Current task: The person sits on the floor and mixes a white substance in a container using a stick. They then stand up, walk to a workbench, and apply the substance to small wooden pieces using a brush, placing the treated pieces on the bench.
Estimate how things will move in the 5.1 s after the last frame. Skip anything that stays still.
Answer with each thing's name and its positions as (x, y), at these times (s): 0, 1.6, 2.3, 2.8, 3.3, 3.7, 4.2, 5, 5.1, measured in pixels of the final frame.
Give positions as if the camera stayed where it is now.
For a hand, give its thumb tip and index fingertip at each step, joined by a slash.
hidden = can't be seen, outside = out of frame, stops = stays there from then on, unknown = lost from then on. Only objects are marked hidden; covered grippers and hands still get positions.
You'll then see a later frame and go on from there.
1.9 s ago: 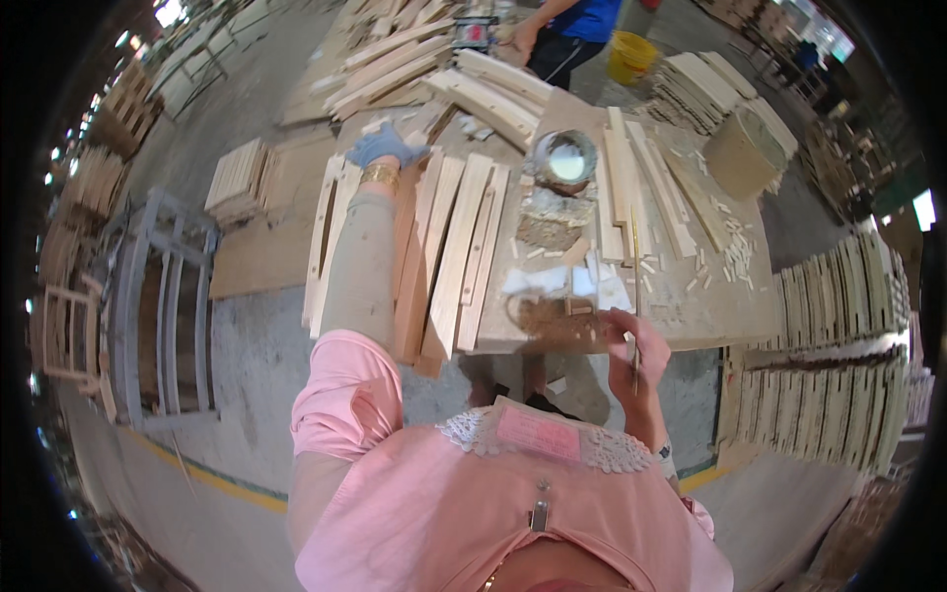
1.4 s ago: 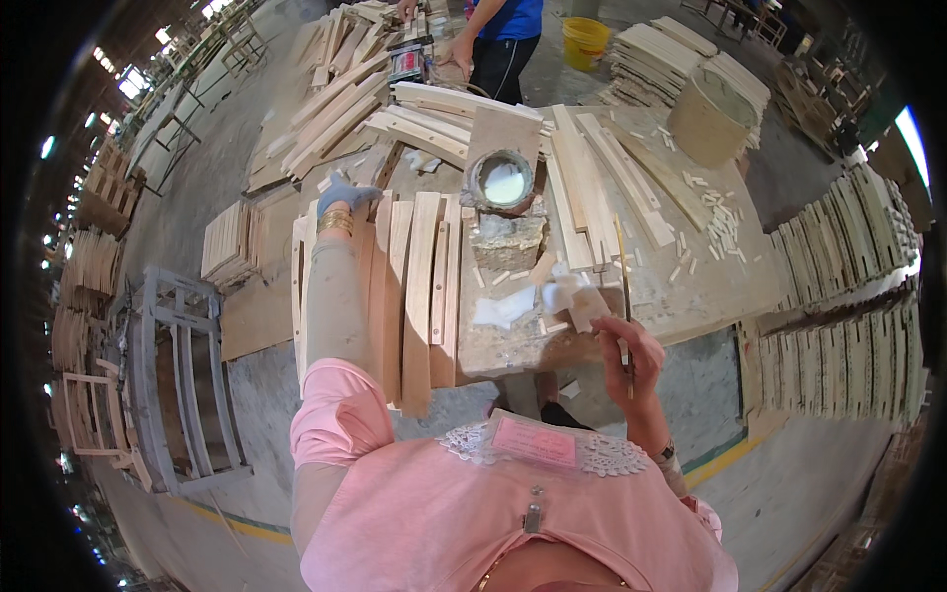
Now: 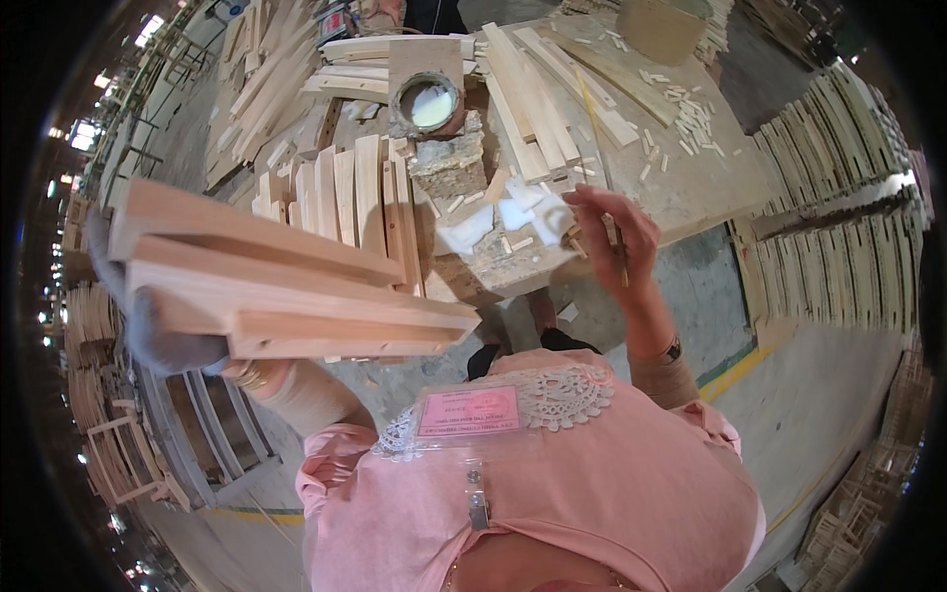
thin wooden glue stick: (607, 178) (413, 187) (416, 186) (389, 204) (397, 198) (493, 102) (441, 77) (485, 82) (489, 77)
pair of drilled wooden rails: (281, 281) (315, 245) (364, 229) (339, 257) (339, 245) (336, 239) (355, 238) (363, 223) (365, 222)
left hand: (141, 291)/(111, 228) (175, 254)/(201, 194) (315, 211)/(301, 167) (333, 262)/(280, 207) (348, 245)/(285, 190) (340, 229)/(288, 183) (372, 236)/(321, 184) (380, 220)/(331, 173) (385, 221)/(338, 172)
right hand: (585, 207)/(582, 194) (386, 252)/(394, 175) (393, 251)/(394, 186) (366, 245)/(360, 216) (367, 259)/(365, 206) (481, 125)/(461, 90) (423, 78)/(449, 79) (498, 68)/(490, 74) (504, 64)/(499, 71)

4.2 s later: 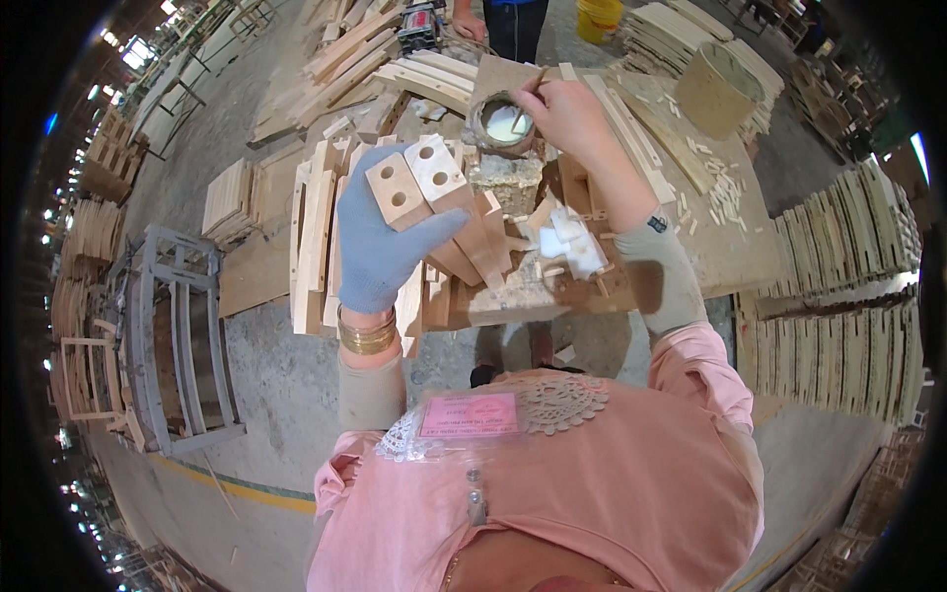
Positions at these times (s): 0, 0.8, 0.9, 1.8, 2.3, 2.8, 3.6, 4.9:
thin wooden glue stick: (528, 99) (562, 115) (566, 112) (487, 30) (463, 28) (505, 39) (481, 39) (561, 73)
pair of drilled wooden rails: (436, 215) (445, 204) (448, 203) (458, 199) (464, 196) (464, 198) (468, 200) (449, 204)
right hand: (514, 96)/(533, 103) (578, 106)/(568, 109) (582, 103)/(575, 109) outside/(503, 23) outside/(481, 2) outside/(508, 4) (457, 7)/(531, 41) (570, 50)/(564, 69)

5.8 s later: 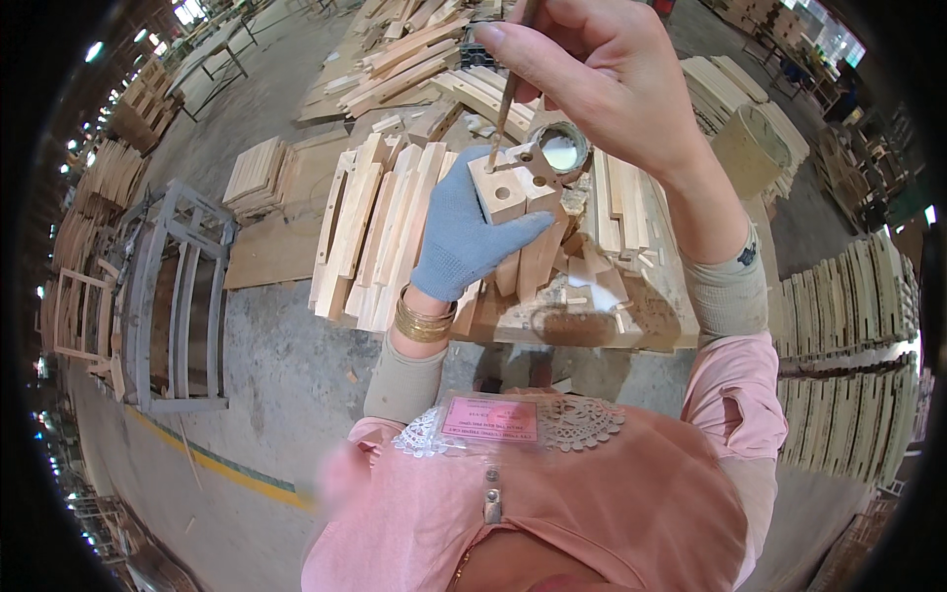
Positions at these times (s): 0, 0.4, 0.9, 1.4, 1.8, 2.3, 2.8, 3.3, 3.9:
thin wooden glue stick: (513, 74) (552, 65) (519, 74) (518, 84) (650, 70) (584, 216) (579, 211) (553, 73) (658, 107)
pair of drilled wooden rails: (521, 215) (520, 210) (520, 211) (522, 211) (515, 210) (539, 207) (504, 236) (457, 156) (397, 219)
left hand: (550, 218)/(515, 158) (549, 218)/(515, 159) (551, 216)/(516, 157) (551, 214)/(519, 155) (541, 215)/(510, 161) (572, 233)/(537, 158) (486, 306)/(505, 246) (439, 269)/(452, 208) (344, 239)/(403, 185)
right hand: (508, 30)/(547, 57) outside (496, 67)/(552, 94) (497, 59)/(534, 74) (683, 78)/(660, 73) (506, 266)/(580, 205) (512, 266)/(581, 205) (473, 137)/(532, 30) (626, 96)/(608, 96)

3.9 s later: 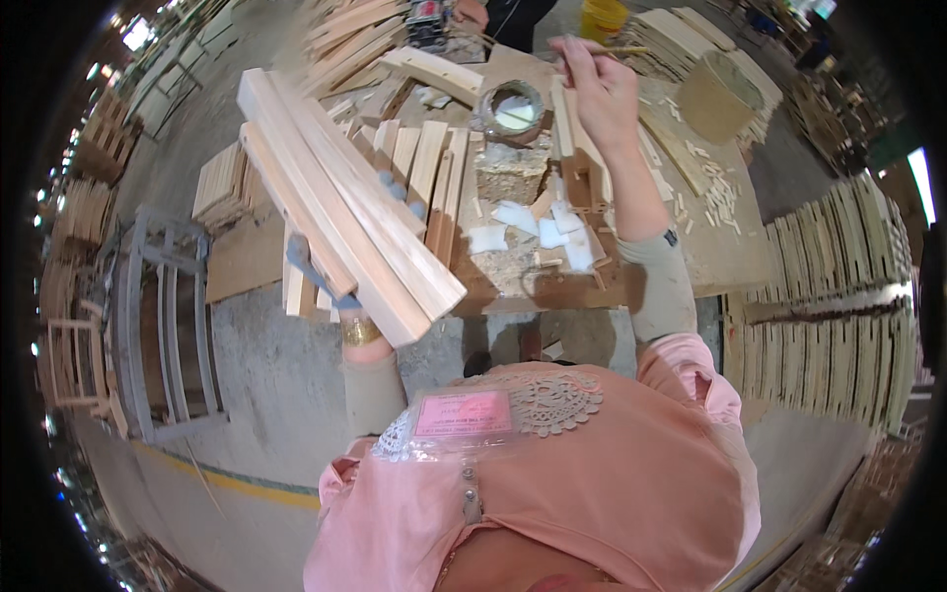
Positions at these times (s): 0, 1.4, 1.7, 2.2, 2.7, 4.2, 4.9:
thin wooden glue stick: (607, 50) (585, 104) (608, 123) (598, 123) (606, 122) (585, 162) (553, 112)
pair of drilled wooden rails: (343, 207) (383, 158) (378, 157) (373, 157) stops
left hand: (291, 239)/(346, 172) (298, 148)/(328, 121) (291, 148)/(323, 121) (285, 150)/(316, 121) (279, 153)/(314, 124) (274, 161)/(312, 134) (284, 154)/(328, 125)
right hand: (570, 42)/(551, 45) (617, 98)/(605, 104) (626, 114)/(615, 110) (596, 117)/(586, 110) (622, 111)/(608, 109) (554, 152)/(557, 146) (544, 109)/(549, 113)

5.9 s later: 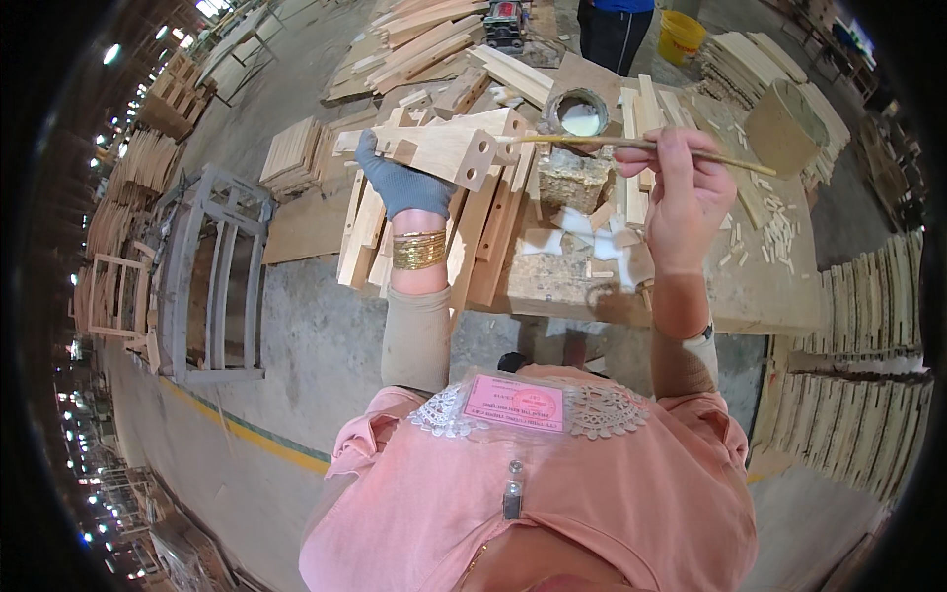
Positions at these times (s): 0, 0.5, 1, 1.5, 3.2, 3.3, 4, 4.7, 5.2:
thin wooden glue stick: (644, 144) (613, 164) (649, 156) (609, 122) (593, 195) (589, 196) (688, 193) (837, 350) (795, 255)
pair of drilled wooden rails: (444, 145) (440, 147) (435, 144) (435, 144) (434, 147) (435, 147) (423, 149) (578, 182) (713, 220)
left hand: (364, 131)/(403, 111) (360, 134)/(401, 108) (357, 131)/(401, 107) (359, 130)/(395, 112) (358, 138)/(395, 115) (358, 138)/(394, 115) (339, 132)/(370, 111) (564, 170)/(614, 191) (723, 197)/(729, 214)
right hand: (669, 134)/(649, 131) (588, 154)/(588, 146) (664, 151)/(653, 138) (601, 119)/(610, 129) (563, 185)/(564, 179) (562, 186)/(564, 180) (735, 209)/(716, 190) (839, 342)/(844, 312) (769, 255)/(783, 246)

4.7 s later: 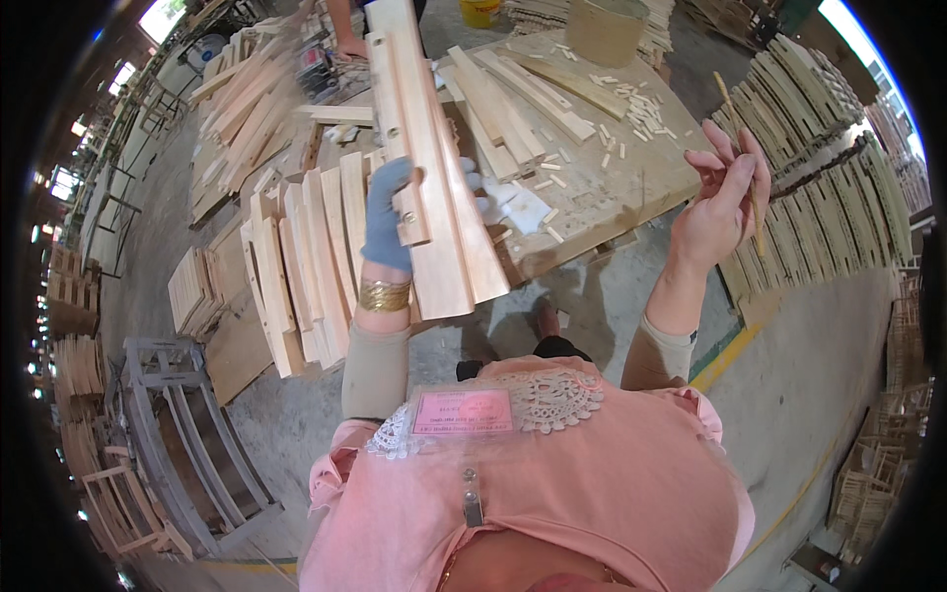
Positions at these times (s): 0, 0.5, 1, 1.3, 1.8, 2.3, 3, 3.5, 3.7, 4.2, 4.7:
thin wooden glue stick: (744, 163) (664, 118) (595, 82) (622, 94) (670, 120) (615, 91) (607, 100) (599, 110) (625, 129) (604, 113) (546, 115)
pair of drilled wooden rails: (426, 170) (573, 131) (533, 111) (555, 98) (547, 85) (557, 83) (540, 83) stops
round pot of white glue: (402, 117) (402, 117) (402, 117) (402, 117) (402, 117) (402, 117) hidden hidden hidden (376, 62) (422, 132)
darker curved wooden slat: (574, 84) (574, 84) (547, 74) (584, 73) (630, 93) (633, 98) (636, 106) stops
left hand: (404, 165)/(460, 158) (567, 108)/(581, 119) (539, 92)/(554, 101) (561, 78)/(568, 87) (572, 67)/(537, 87) (531, 78)/(493, 73) (549, 183)/(542, 173) (363, 118)/(350, 117) (392, 141)/(376, 142) (349, 103)/(349, 97) (395, 184)/(399, 169)
right hand: (741, 155)/(730, 128) (640, 132)/(649, 118) (581, 109)/(584, 90) (616, 117)/(624, 100) (653, 123)/(661, 111) (600, 109)/(603, 98) (586, 106)/(588, 91) (583, 125)/(584, 107) (630, 143)/(630, 129) (606, 125)/(604, 113) (535, 134)/(534, 116)

